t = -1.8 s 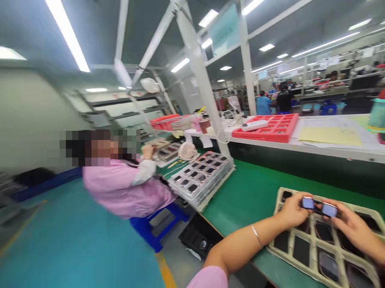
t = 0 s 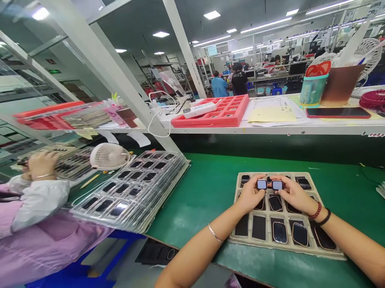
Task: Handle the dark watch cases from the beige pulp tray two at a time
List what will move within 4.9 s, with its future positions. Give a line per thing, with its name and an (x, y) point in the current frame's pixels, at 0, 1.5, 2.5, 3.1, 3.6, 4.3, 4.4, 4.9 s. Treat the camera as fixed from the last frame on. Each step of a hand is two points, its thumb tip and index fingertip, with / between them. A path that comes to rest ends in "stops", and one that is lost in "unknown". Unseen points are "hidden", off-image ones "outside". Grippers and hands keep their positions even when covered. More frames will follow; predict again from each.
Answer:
left hand: (263, 192)/(266, 177) (265, 190)/(266, 178) (265, 184)/(268, 186) (262, 185)/(268, 187) (260, 187)/(267, 181) (263, 190)/(266, 175) (264, 191)/(266, 176) (265, 192)/(267, 179)
right hand: (279, 191)/(270, 180) (279, 192)/(269, 181) (276, 188)/(271, 189) (274, 190)/(271, 193) (276, 189)/(272, 190) (278, 192)/(271, 184) stops

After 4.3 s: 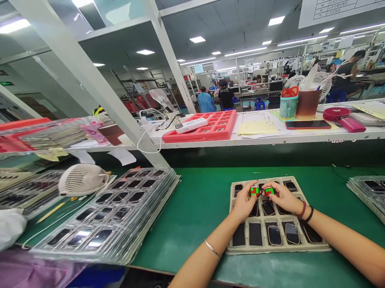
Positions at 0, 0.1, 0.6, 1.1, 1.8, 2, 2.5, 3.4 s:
right hand: (270, 196)/(262, 190) (269, 196)/(262, 190) (269, 197)/(262, 191) (269, 197)/(263, 194) (272, 198)/(262, 188) (272, 198)/(262, 188) (271, 197)/(260, 188) (269, 197)/(263, 178)

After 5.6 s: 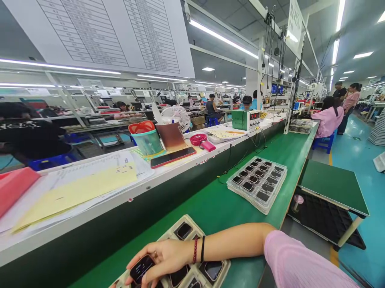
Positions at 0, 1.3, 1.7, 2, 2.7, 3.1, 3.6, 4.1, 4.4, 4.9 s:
dark smartwatch case: (142, 269) (140, 278) (141, 281) (142, 281) (144, 282) (143, 284) (144, 286) (143, 285) (146, 284) (143, 287)
right hand: outside/(124, 273) outside/(123, 281) outside/(127, 283) outside/(126, 284) outside outside outside outside outside outside

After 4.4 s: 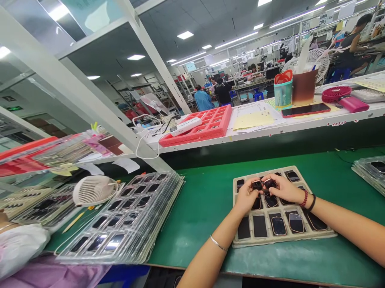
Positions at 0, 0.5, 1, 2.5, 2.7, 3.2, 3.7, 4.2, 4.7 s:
dark smartwatch case: (257, 186) (256, 187) (256, 187) (256, 185) (251, 182) (250, 186) (248, 194) (257, 183) (251, 182)
dark smartwatch case: (270, 184) (269, 184) (269, 187) (270, 185) (269, 184) (269, 185) (274, 188) (266, 186) (260, 185)
left hand: (260, 192)/(260, 180) (259, 190)/(260, 180) (259, 187)/(260, 182) (256, 195)/(257, 177) (254, 192)/(252, 177) unknown
right hand: (270, 191)/(261, 183) (268, 190)/(261, 183) (268, 188)/(261, 185) (270, 192)/(261, 184) (270, 193)/(261, 184) (268, 192)/(262, 182) (279, 185)/(267, 180) unknown

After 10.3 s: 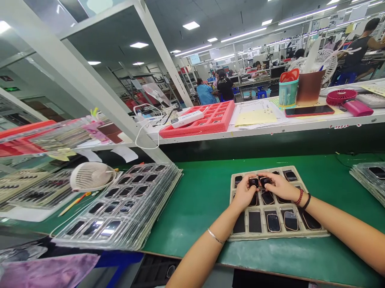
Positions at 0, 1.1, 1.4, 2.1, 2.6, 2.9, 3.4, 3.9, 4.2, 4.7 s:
left hand: (255, 188)/(257, 178) (256, 189)/(257, 177) (256, 183)/(256, 177) (256, 186)/(256, 177) (256, 187)/(256, 177) (255, 190)/(256, 176) (255, 181)/(250, 168) (255, 180)/(253, 169) (257, 181)/(253, 169) (259, 183)/(254, 172)

